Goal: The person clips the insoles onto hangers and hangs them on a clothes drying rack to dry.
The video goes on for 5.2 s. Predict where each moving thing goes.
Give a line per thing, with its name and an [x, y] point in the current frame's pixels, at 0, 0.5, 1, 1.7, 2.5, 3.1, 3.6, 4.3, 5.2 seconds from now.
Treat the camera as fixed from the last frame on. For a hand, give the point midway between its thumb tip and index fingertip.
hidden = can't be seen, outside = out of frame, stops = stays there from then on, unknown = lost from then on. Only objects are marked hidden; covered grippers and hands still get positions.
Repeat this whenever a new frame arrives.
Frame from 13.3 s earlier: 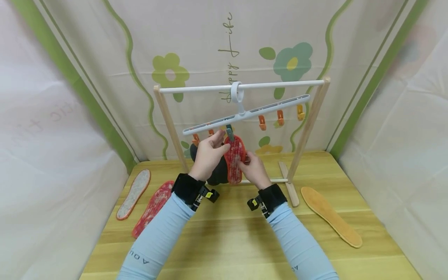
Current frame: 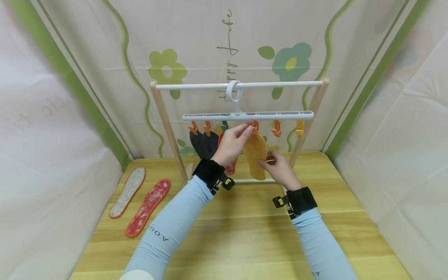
red patterned insole: [148, 207] [148, 207] [148, 207] [148, 207] [148, 207] [148, 207] [148, 207] [144, 183] [137, 180]
left hand: [253, 125] [248, 127] [240, 138] [208, 171] [156, 194] [134, 191] [146, 177] [152, 179] [152, 172]
right hand: [261, 158] [265, 161] [273, 168] [281, 182] [279, 197] [274, 205] [276, 211] [285, 209] [291, 166]

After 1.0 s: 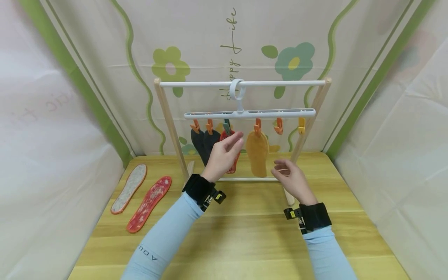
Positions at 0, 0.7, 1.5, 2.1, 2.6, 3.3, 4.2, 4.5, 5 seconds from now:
red patterned insole: [150, 204] [150, 204] [150, 204] [150, 204] [150, 204] [147, 180] [140, 176] [143, 171] [152, 171]
left hand: [242, 137] [210, 169] [158, 191] [135, 188] [147, 174] [154, 176] [154, 169] [160, 168] [174, 167]
right hand: [274, 167] [282, 181] [280, 196] [275, 204] [276, 210] [285, 208] [292, 165] [288, 150] [286, 137]

